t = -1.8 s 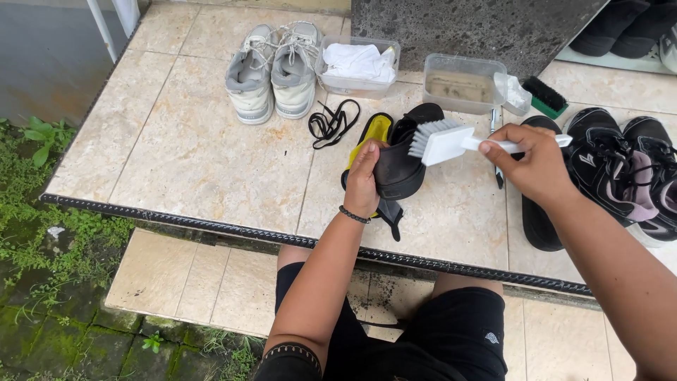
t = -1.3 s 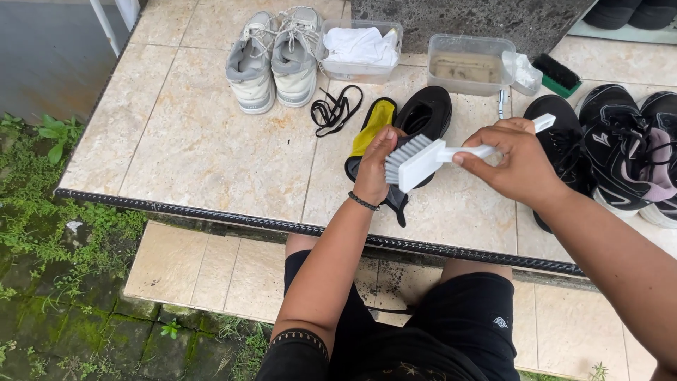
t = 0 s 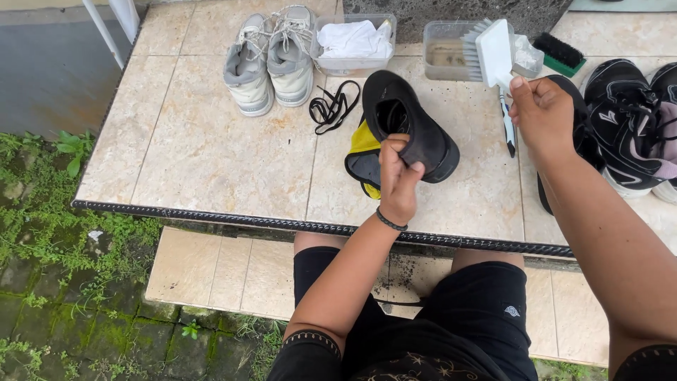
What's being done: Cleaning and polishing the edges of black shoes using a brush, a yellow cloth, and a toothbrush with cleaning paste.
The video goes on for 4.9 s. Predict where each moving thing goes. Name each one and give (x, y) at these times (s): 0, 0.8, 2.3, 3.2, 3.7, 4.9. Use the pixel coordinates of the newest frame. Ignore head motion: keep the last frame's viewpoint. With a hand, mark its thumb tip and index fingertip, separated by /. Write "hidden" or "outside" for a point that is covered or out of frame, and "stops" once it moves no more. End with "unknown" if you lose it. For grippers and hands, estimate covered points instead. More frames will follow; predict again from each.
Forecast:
black canvas shoe without laces: (413, 127) (420, 142) (423, 149) (425, 150) (424, 159) (424, 155)
white long-handled scrub brush: (504, 79) (471, 56) (495, 131) (474, 119) (455, 140) (505, 144)
left hand: (417, 162)/(414, 155) (391, 164)/(397, 114) (398, 187)/(379, 137) (397, 190)/(379, 140) (397, 195)/(380, 141) (397, 199)/(379, 142)
right hand: (516, 79)/(514, 98) (483, 63)/(487, 50) (494, 134)/(503, 131) (465, 118)/(479, 118) (445, 141)/(455, 140) (496, 143)/(510, 140)

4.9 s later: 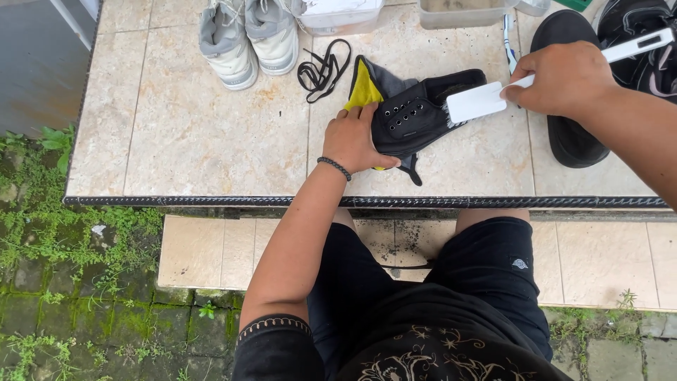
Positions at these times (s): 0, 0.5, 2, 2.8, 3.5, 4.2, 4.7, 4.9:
black canvas shoe without laces: (425, 112) (425, 112) (423, 117) (418, 118) (415, 119) (423, 117) (419, 119) (405, 122)
white long-handled scrub brush: (513, 91) (528, 80) (517, 78) (499, 92) (508, 98) (511, 79) (572, 62) (560, 70)
left hand: (399, 162)/(376, 103) (398, 164)/(373, 102) (423, 90)/(422, 102) (422, 91)/(421, 103) (420, 91)/(419, 101) (420, 92)/(412, 107) (446, 100)/(453, 93) (475, 109)/(459, 93)
right hand: (503, 91)/(518, 87) (517, 81)/(536, 79) (509, 82)/(522, 74) (490, 94)/(503, 85) (499, 103)/(511, 96) (503, 84)/(512, 76) (578, 68)/(590, 64) (564, 77)/(571, 80)

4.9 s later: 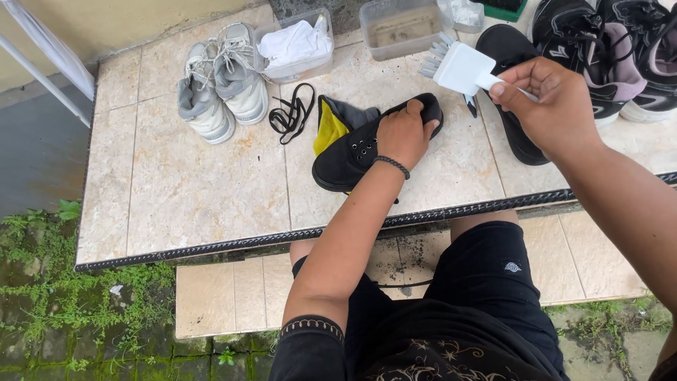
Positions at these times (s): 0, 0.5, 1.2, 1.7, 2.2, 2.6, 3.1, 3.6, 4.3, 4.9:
black canvas shoe without laces: (374, 144) (372, 61) (332, 77) (325, 79) (325, 72) (336, 71) (338, 67) (338, 75) (382, 79) (363, 82)
white long-handled scrub brush: (487, 80) (508, 26) (422, 9) (415, 3) outside (388, 57) (399, 70) (412, 90) (471, 66) (427, 78)
left hand: (435, 122)/(418, 110) (361, 47)/(359, 45) (317, 85)/(309, 66) (310, 90)/(305, 74) (312, 72)/(310, 51) (315, 72)/(334, 51) (326, 82)/(342, 103) (325, 97)/(343, 118) (333, 129)/(389, 69) (312, 144)/(368, 75)
right hand: (491, 86)/(499, 87) (511, 21)/(518, 24) (428, 14)/(429, 8) (423, 10)/(426, 0) outside (400, 70)/(401, 56) (411, 79)/(408, 70) (424, 98)/(421, 90) (495, 72)/(493, 57) (443, 87)/(438, 75)

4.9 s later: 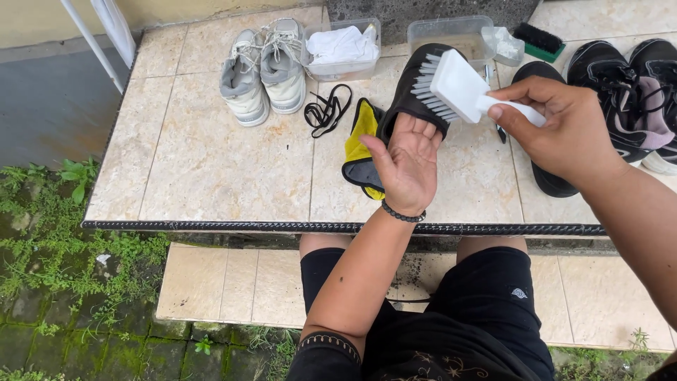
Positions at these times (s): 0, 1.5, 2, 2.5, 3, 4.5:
black canvas shoe without laces: (418, 93) (411, 91) (448, 139) (437, 159) (432, 168) (398, 171)
white long-handled scrub brush: (478, 99) (468, 164) (536, 147) (515, 137) (483, 161) (448, 159)
left hand: (361, 141)/(422, 88) (355, 86)/(393, 65) (434, 106)/(449, 112) (387, 119)/(431, 95) (367, 135)/(432, 92) (341, 142)/(375, 112)
right hand: (492, 110)/(489, 98) (476, 175)/(474, 162) (541, 154)/(537, 151) (520, 142)/(527, 138) (495, 171)/(495, 156) (443, 166)/(441, 158)

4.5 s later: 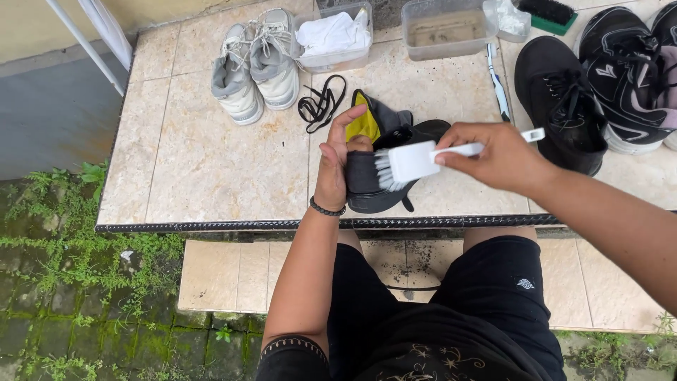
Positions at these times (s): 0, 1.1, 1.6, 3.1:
black canvas shoe without laces: (387, 171) (422, 142) stops
white long-handled scrub brush: (444, 155) (472, 89) (446, 126) (441, 32)
left hand: (324, 147)/(362, 110) (453, 203)/(438, 196) (447, 202)/(432, 203) (442, 203)/(428, 200)
right hand: (439, 162)/(437, 153) (479, 96)/(484, 90) (443, 130)/(441, 123) (446, 43)/(448, 33)

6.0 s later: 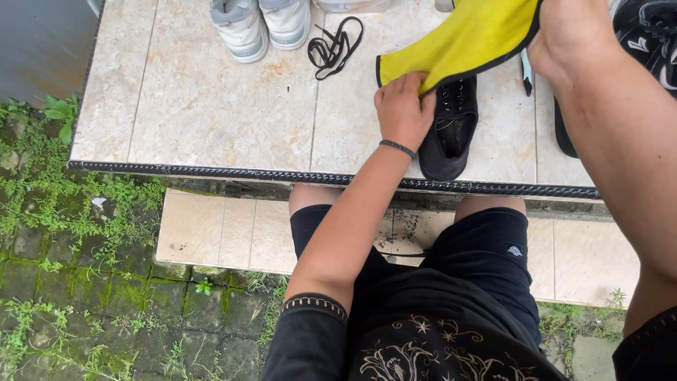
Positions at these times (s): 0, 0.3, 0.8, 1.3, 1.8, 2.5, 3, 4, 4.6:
yellow and grey cloth: (471, 40) (499, 25) (457, 117) (450, 121) (442, 108) (445, 118) (429, 118) (423, 124) (422, 124)
left hand: (430, 91)/(419, 66) (390, 55)/(405, 30) (443, 86)/(427, 62) (432, 89)/(436, 63) (419, 73)/(427, 49) (407, 81)/(421, 71) (411, 87)/(395, 63) (414, 54)/(405, 55) (405, 63)/(403, 52)

